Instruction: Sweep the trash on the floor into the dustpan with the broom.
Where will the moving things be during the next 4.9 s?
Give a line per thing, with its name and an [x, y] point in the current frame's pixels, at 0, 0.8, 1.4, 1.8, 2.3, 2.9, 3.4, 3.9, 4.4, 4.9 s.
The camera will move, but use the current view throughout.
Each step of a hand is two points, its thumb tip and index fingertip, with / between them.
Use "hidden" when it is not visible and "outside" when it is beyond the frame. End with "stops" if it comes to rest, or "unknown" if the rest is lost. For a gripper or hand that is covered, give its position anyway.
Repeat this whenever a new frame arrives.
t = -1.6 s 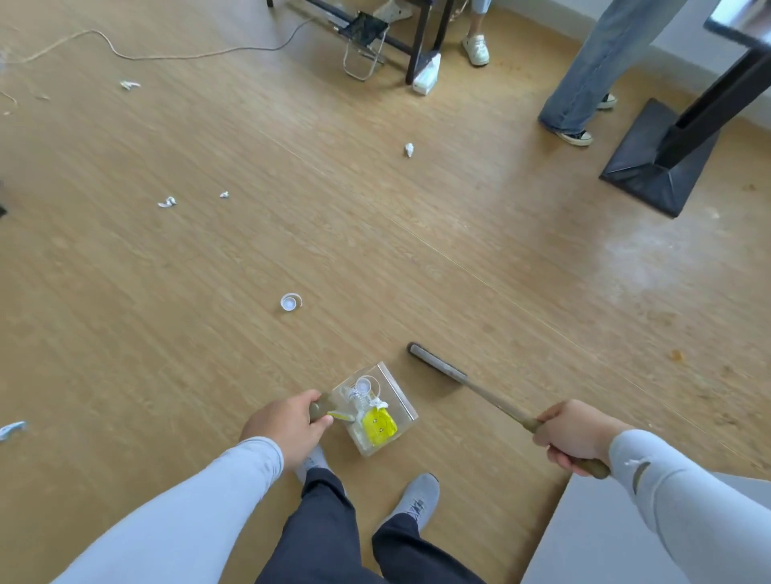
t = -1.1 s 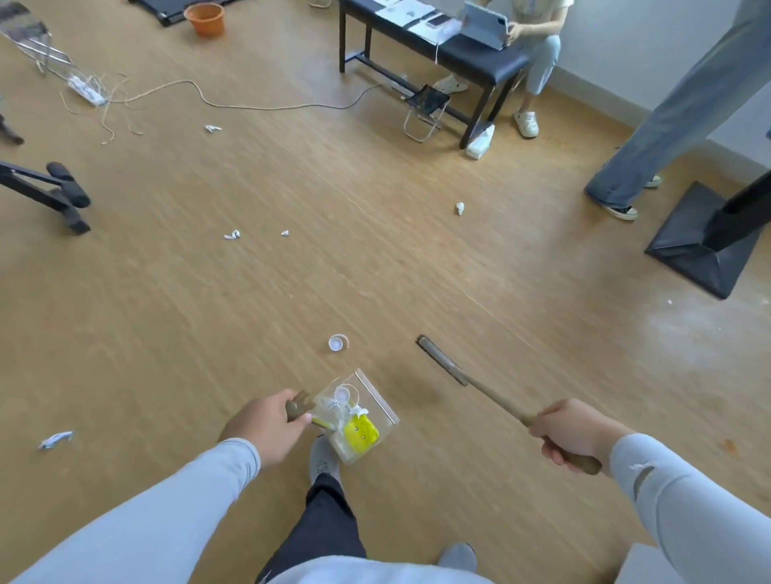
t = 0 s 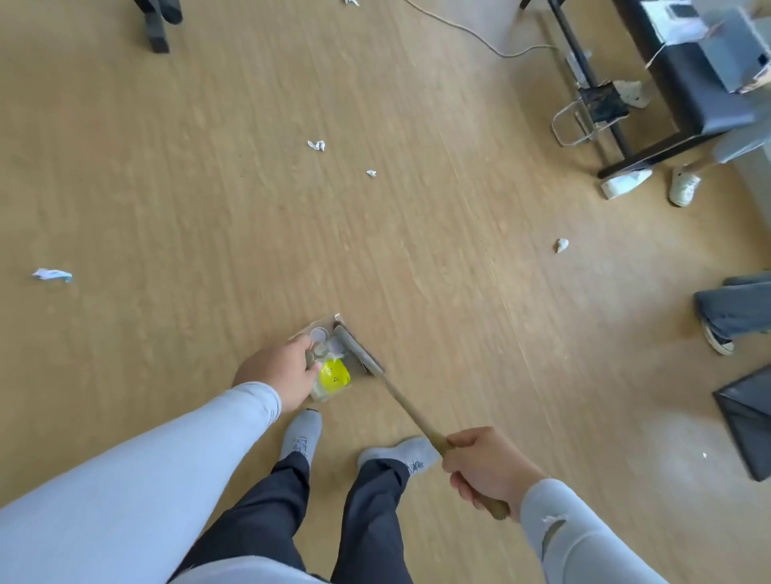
long-handled broom: [404, 402] [504, 421] [695, 421] [730, 348] [741, 257] [712, 227] [724, 247] [681, 234] [670, 190] [592, 106]
clear long-handled dustpan: [329, 359] [369, 365] [570, 349] [613, 292] [616, 232] [616, 228] [614, 229] [612, 228] [590, 203] [513, 143]
yellow plastic container: [334, 374] [364, 387] [564, 369] [610, 310] [614, 245] [620, 241] [617, 242] [613, 240] [594, 217] [521, 159]
white bottle cap with ring: [366, 329] [370, 355] [572, 340] [617, 284] [615, 224] [618, 222] [616, 224] [612, 221] [589, 195] [508, 135]
crumpled white paper wad: [561, 244] [561, 244] [561, 244] [561, 244] [561, 244] [676, 196] [626, 248] [624, 245] [613, 214] [537, 148]
left hand: [316, 357]/[307, 345] [350, 361]/[341, 338] [545, 321]/[527, 309] [594, 268]/[575, 261] [606, 224]/[586, 219] [602, 231]/[587, 230] [606, 229]/[586, 222] [605, 235]/[587, 229] [578, 200]/[551, 193] [505, 151]/[479, 151]
right hand: [459, 473]/[447, 475] [552, 508]/[545, 496] [721, 503]/[709, 502] [754, 412]/[747, 414] [769, 303]/[755, 310] [740, 260]/[730, 260] outside [735, 258]/[723, 269] [722, 205]/[726, 223] [649, 123]/[645, 134]

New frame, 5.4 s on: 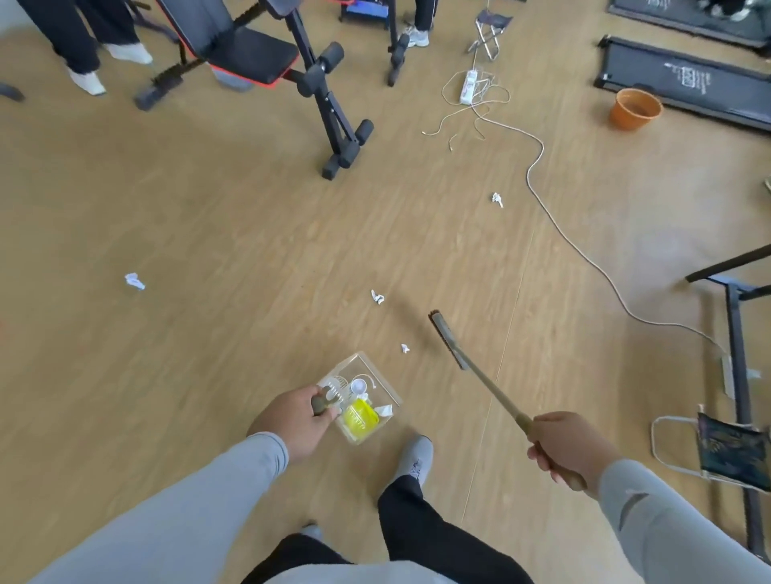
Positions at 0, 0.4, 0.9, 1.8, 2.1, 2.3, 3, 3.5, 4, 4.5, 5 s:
long-handled broom: [490, 385] [481, 327] [442, 339] [424, 262] [401, 280] [411, 287] [465, 246] [555, 237] [608, 180] [587, 139] [597, 122]
clear long-handled dustpan: [359, 397] [375, 356] [360, 346] [347, 311] [342, 308] [339, 310] [340, 281] [441, 214] [512, 165] [502, 125] [521, 121]
yellow plastic container: [359, 417] [378, 372] [365, 361] [352, 323] [346, 320] [345, 320] [343, 294] [443, 227] [515, 176] [504, 133] [525, 128]
white bottle cap with ring: [358, 385] [374, 347] [359, 339] [345, 303] [340, 301] [336, 301] [337, 271] [440, 204] [511, 157] [500, 119] [519, 115]
crumpled white paper wad: [384, 411] [389, 397] [388, 397] [376, 366] [376, 367] [376, 368] [386, 355] [432, 300] [468, 264] [479, 249] [488, 245]
tiny white paper scrap: [405, 348] [405, 348] [391, 323] [361, 309] [355, 307] [351, 307] [353, 279] [454, 214] [524, 165] [512, 125] [531, 120]
twisted white paper scrap: [377, 297] [377, 297] [377, 297] [377, 297] [365, 259] [334, 288] [324, 263] [428, 195] [501, 148] [490, 113] [509, 110]
left hand: [333, 407]/[328, 403] [358, 361]/[346, 351] [353, 353]/[344, 348] [329, 316]/[319, 318] [330, 314]/[320, 313] [331, 311]/[323, 311] [329, 280]/[322, 277] [415, 210]/[404, 216] [483, 155]/[475, 158] [488, 126]/[481, 125] [510, 118]/[503, 122]
right hand: [536, 434]/[533, 450] [523, 364]/[514, 371] [501, 367]/[490, 362] [461, 290]/[453, 288] [437, 310]/[432, 314] [476, 300]/[465, 294] [514, 288]/[514, 284] [591, 283]/[595, 287] [638, 217]/[636, 223] [623, 163]/[619, 167] [631, 140]/[629, 141]

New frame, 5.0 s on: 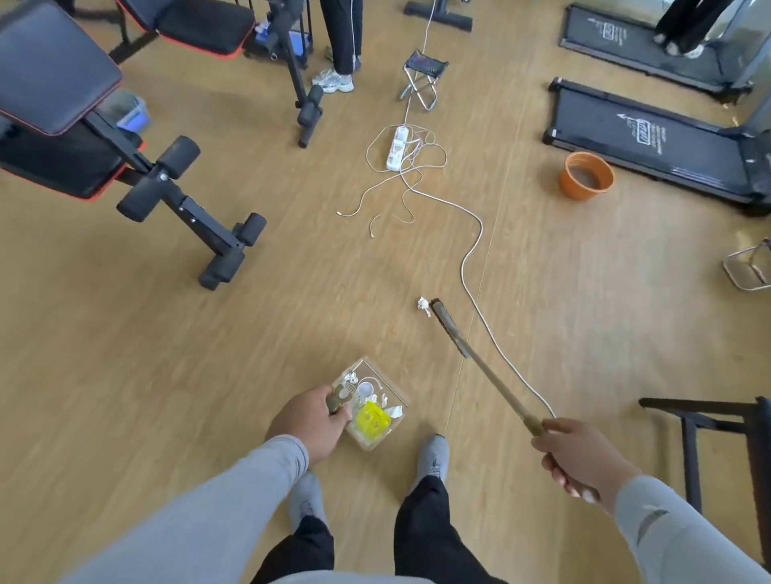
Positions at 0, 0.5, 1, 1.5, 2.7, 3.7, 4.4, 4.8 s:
long-handled broom: [495, 379] [519, 316] [487, 309] [493, 312] [463, 322] [170, 479] outside outside
clear long-handled dustpan: [367, 403] [415, 356] [413, 348] [413, 346] [392, 369] outside outside outside
yellow plastic container: [372, 420] [423, 371] [419, 361] [419, 359] [405, 379] outside outside outside
white bottle cap with ring: [365, 389] [411, 347] [409, 339] [408, 339] [388, 359] outside hidden hidden
crumpled white paper wad: [394, 412] [438, 361] [435, 351] [434, 351] [419, 365] outside outside outside
tiny white paper scrap: [384, 400] [429, 354] [424, 345] [424, 344] [407, 361] outside hidden hidden
twisted white paper scrap: [351, 378] [394, 342] [394, 336] [394, 336] hidden hidden hidden hidden
crumpled white paper piece: [424, 306] [424, 306] [451, 287] [435, 308] [379, 344] outside outside outside
left hand: [348, 403]/[339, 402] [403, 366]/[387, 360] [396, 352]/[389, 354] [396, 350]/[384, 349] [363, 395]/[355, 396] outside outside outside
right hand: [540, 447]/[540, 426] [562, 358]/[554, 342] [521, 337]/[514, 340] [533, 343]/[522, 332] [519, 344]/[507, 338] [245, 467]/[241, 460] outside outside

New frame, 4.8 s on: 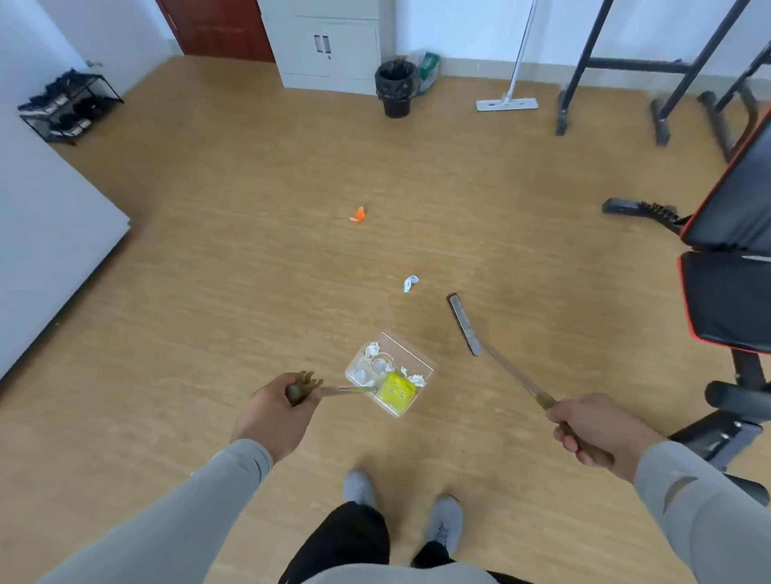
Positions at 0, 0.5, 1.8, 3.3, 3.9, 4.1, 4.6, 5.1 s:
long-handled broom: [511, 368] [447, 276] [423, 224] [388, 247] [410, 221] [418, 197] [419, 141] [376, 115]
clear long-handled dustpan: [388, 374] [347, 276] [353, 251] [338, 253] [347, 248] [354, 227] [349, 158] [314, 136]
yellow plastic container: [396, 390] [354, 287] [356, 259] [342, 262] [349, 257] [357, 235] [355, 167] [316, 142]
crumpled white paper wad: [417, 380] [370, 277] [368, 254] hidden hidden hidden hidden hidden
crumpled white paper piece: [372, 349] [332, 254] [343, 239] [326, 243] [335, 237] [341, 212] [337, 134] [299, 122]
blue and white wrapper: [411, 283] [411, 283] [411, 283] [347, 249] [355, 247] [363, 226] [360, 156] [319, 134]
left hand: [317, 389]/[314, 392] [303, 285]/[301, 290] [335, 254]/[329, 259] [332, 253]/[328, 255] [332, 247]/[331, 250] [330, 219]/[328, 222] [319, 151]/[317, 153] [297, 134]/[296, 137]
right hand: [555, 420]/[554, 429] [484, 305]/[483, 313] [449, 241]/[446, 246] [425, 248]/[423, 251] [442, 226]/[440, 230] [452, 203]/[451, 209] [447, 158]/[449, 156] [398, 126]/[399, 124]

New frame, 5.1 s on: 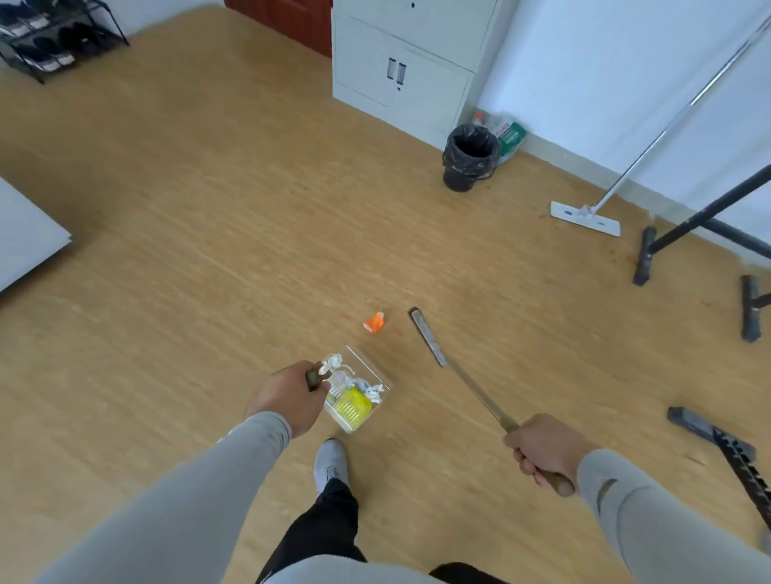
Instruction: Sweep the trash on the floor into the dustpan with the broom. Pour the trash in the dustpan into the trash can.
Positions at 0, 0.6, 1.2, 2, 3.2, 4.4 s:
long-handled broom: [476, 390] [428, 297] [428, 318] [427, 324] [546, 241] [568, 83]
clear long-handled dustpan: [353, 389] [347, 325] [347, 316] [346, 325] [432, 207] [499, 34]
yellow plastic container: [353, 406] [348, 339] [348, 329] [347, 338] [432, 224] [498, 49]
crumpled white paper piece: [334, 361] [330, 308] [331, 299] [329, 308] [426, 182] [494, 17]
blue and white wrapper: [364, 388] [354, 325] [358, 317] hidden hidden hidden
orange wrapper: [375, 321] [375, 321] [347, 314] [352, 324] [446, 206] [507, 36]
left hand: [323, 378]/[321, 379] [330, 326]/[325, 331] [329, 317]/[324, 321] [331, 323]/[324, 325] [399, 193]/[397, 191] [470, 24]/[467, 25]
right hand: [513, 447]/[521, 463] [463, 330]/[456, 329] [488, 337]/[480, 330] [484, 347]/[476, 351] [567, 282]/[575, 289] [583, 109]/[582, 111]

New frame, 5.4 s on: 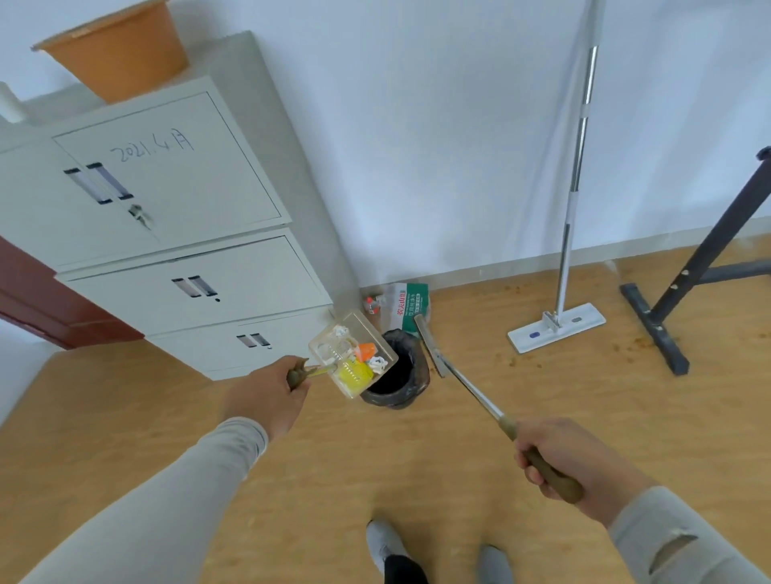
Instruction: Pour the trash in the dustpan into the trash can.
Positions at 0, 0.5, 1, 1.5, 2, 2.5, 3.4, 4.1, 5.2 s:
long-handled broom: [478, 395] [455, 374] [446, 373] [449, 376] [452, 377] [453, 378] [452, 376] [454, 379] [465, 383]
clear long-handled dustpan: [352, 355] [351, 333] [352, 329] [349, 334] [353, 333] [352, 333] [354, 328] [357, 326] [369, 328]
yellow plastic container: [354, 373] [347, 353] [348, 349] [345, 353] [346, 349] [360, 350] [391, 378] stops
orange wrapper: [366, 352] [365, 338] [372, 349] [388, 366] hidden hidden hidden hidden hidden
left hand: [305, 374]/[304, 363] [327, 356]/[329, 348] [331, 367]/[335, 362] [331, 372]/[336, 364] [330, 388]/[338, 378] [329, 390]/[338, 377] [320, 396]/[338, 384] [321, 404]/[338, 396] [322, 401]/[344, 393]
right hand: [518, 449]/[517, 451] [488, 422]/[487, 423] [474, 418]/[474, 419] [475, 417]/[475, 420] [479, 419]/[479, 420] [480, 418]/[479, 421] [479, 418]/[479, 419] [481, 419]/[479, 422] [491, 422]/[490, 422]

